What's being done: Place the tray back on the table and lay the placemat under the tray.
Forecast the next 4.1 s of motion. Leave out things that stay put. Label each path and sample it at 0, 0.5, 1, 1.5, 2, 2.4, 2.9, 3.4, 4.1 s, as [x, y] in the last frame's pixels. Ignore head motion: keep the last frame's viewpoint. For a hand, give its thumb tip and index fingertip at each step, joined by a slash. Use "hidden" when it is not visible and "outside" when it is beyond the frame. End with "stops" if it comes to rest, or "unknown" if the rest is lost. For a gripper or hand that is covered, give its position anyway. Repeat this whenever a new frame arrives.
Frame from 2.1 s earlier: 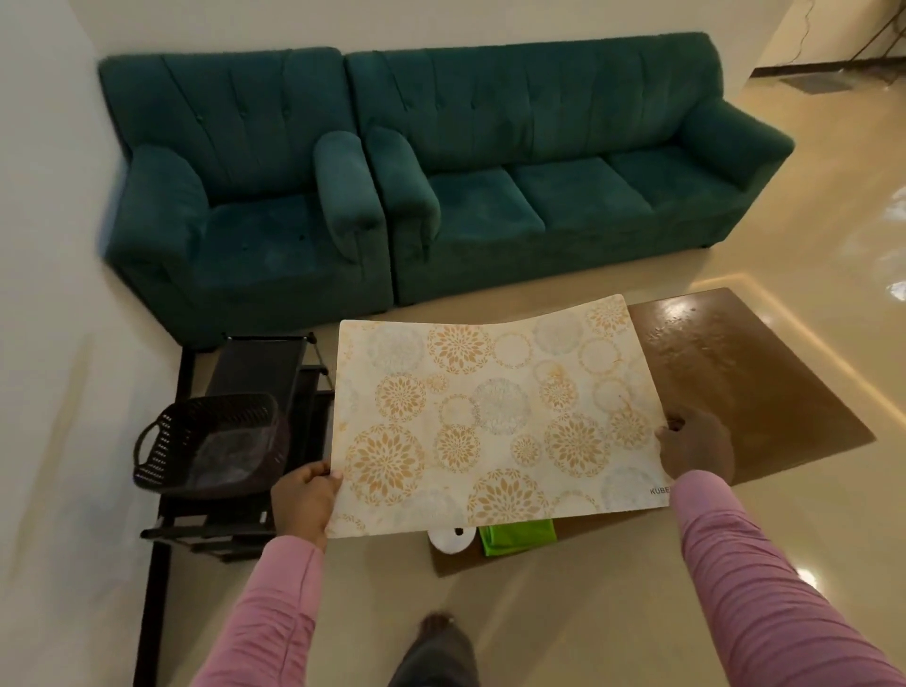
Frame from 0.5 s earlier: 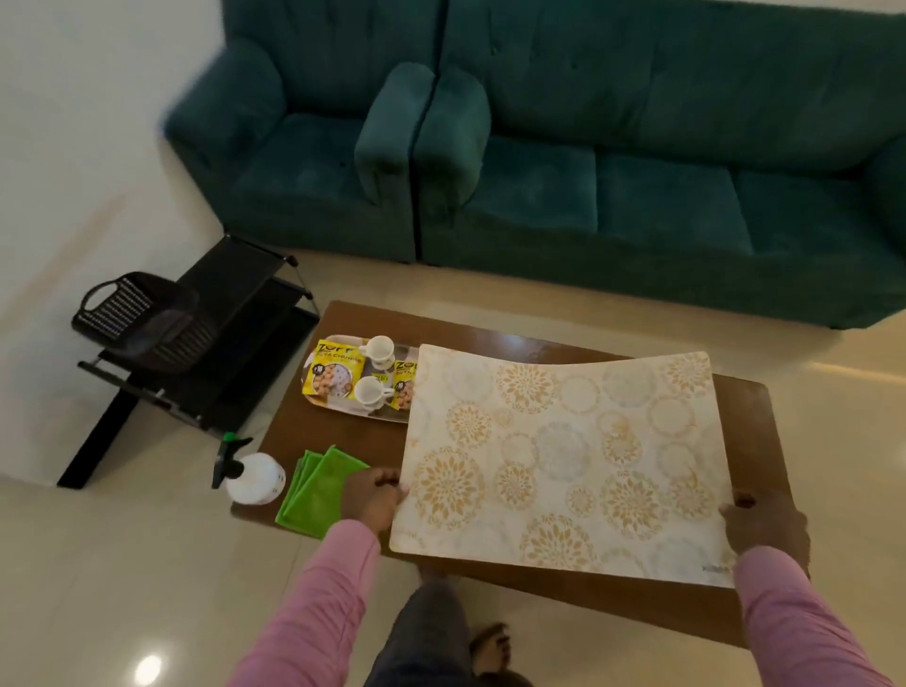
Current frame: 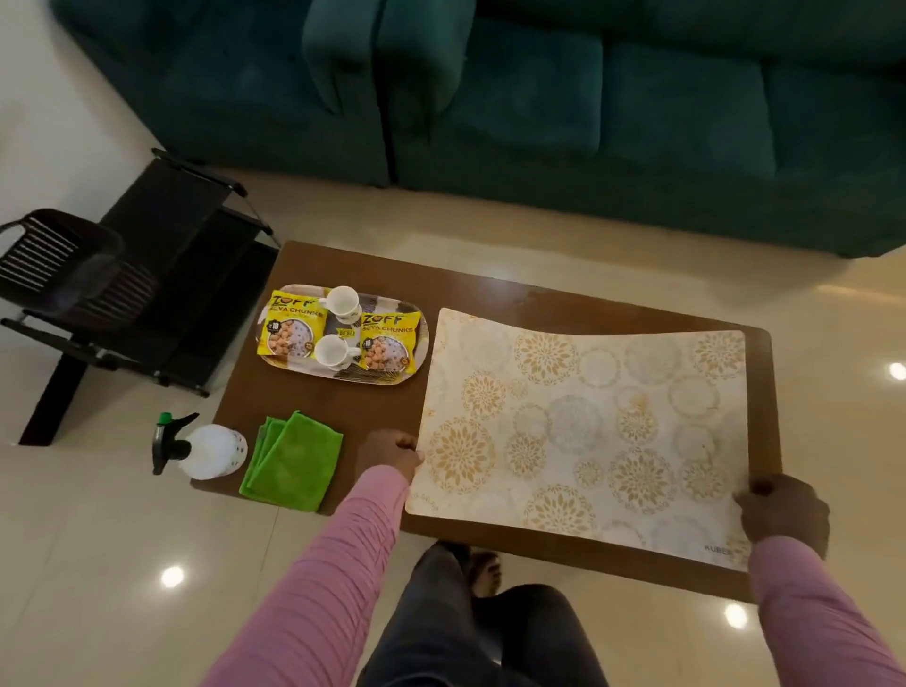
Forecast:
floral patterned placemat: [580, 436] [573, 405] [544, 409] [540, 409] [550, 410] stops
tray with cups and snack packets: [343, 334] [343, 334] [343, 334] [343, 334] [343, 334] [343, 334] [349, 337] [404, 357] [549, 408]
left hand: [421, 459]/[426, 450] [446, 409]/[447, 404] [426, 423]/[428, 420] [434, 429]/[435, 421] [430, 415]/[426, 415] [318, 324]/[319, 325] [254, 328]/[258, 329] [313, 348]/[313, 342] [463, 399]/[457, 391]
right hand: [744, 494]/[746, 492] [685, 449]/[694, 447] [650, 450]/[654, 446] [654, 448]/[649, 420] [590, 433]/[616, 417] [437, 374]/[450, 361] [423, 339]/[424, 348] [484, 358]/[485, 362] [638, 407]/[636, 409]

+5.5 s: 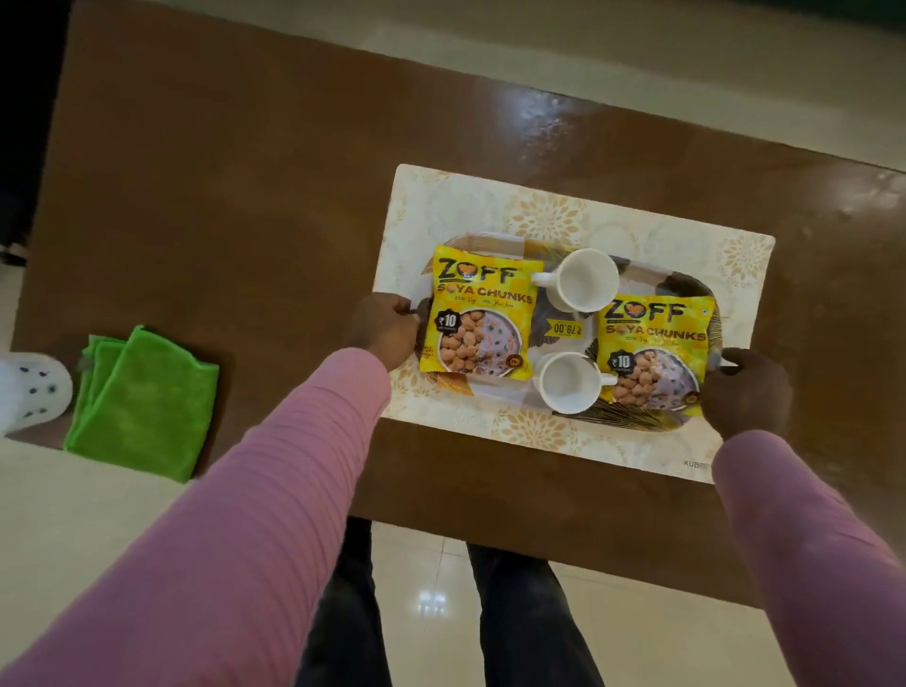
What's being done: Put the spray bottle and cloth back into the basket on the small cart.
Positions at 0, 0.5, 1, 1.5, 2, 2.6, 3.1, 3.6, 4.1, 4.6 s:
tray with cups and snack packets: [569, 331] [584, 308] stops
white spray bottle: [28, 391] [28, 391] [28, 391] [28, 391] [25, 395] [29, 427] outside outside outside outside
green cloth: [143, 404] [143, 404] [143, 404] [143, 404] [138, 401] [168, 429] outside outside outside outside
left hand: [416, 317]/[416, 311] [306, 384]/[321, 360] [110, 452]/[134, 445] outside outside outside outside outside unknown

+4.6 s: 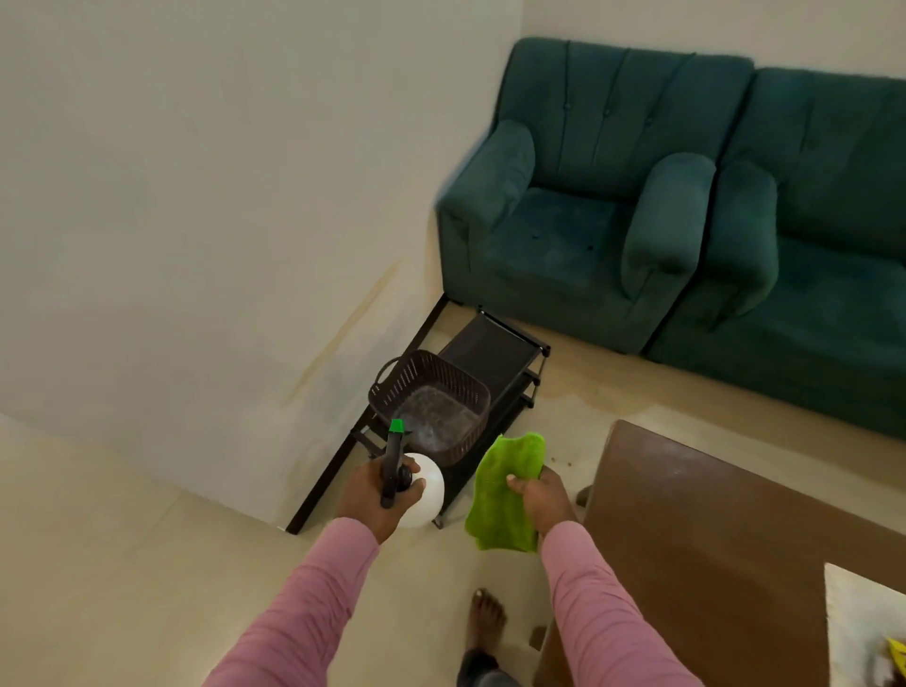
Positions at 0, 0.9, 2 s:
white spray bottle: [412, 486] [388, 364] [408, 392]
green cloth: [505, 492] [459, 420] [450, 433]
left hand: [422, 485]/[417, 475] [391, 364]/[393, 358] [409, 396]/[412, 390]
right hand: [508, 479]/[511, 470] [451, 404]/[462, 399] [451, 421]/[461, 428]

